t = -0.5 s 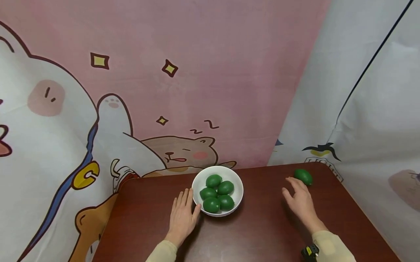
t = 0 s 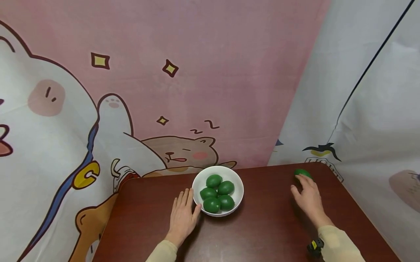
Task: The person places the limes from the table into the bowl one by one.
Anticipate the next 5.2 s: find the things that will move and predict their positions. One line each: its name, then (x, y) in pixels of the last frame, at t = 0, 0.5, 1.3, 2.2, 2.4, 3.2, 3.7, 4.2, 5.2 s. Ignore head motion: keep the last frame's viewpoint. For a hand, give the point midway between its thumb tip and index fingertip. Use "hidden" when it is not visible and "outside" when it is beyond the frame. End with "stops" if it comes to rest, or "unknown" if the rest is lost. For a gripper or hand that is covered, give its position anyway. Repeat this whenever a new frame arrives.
green lime: (303, 176) (302, 177) (301, 178) (301, 179) (300, 179) (296, 181) (294, 184) (293, 186) (282, 183)
right hand: (300, 181) (305, 179) (307, 178) (307, 180) (306, 180) (302, 184) (300, 187) (298, 188) (289, 185)

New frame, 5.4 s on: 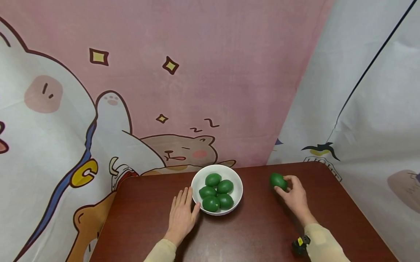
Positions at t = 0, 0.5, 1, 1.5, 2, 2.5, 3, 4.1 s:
green lime: (279, 182) (272, 183) (263, 186) (253, 189) (247, 188) (242, 187) (239, 188) (232, 191)
right hand: (285, 184) (278, 185) (270, 187) (260, 191) (254, 190) (247, 188) (241, 187) (235, 190)

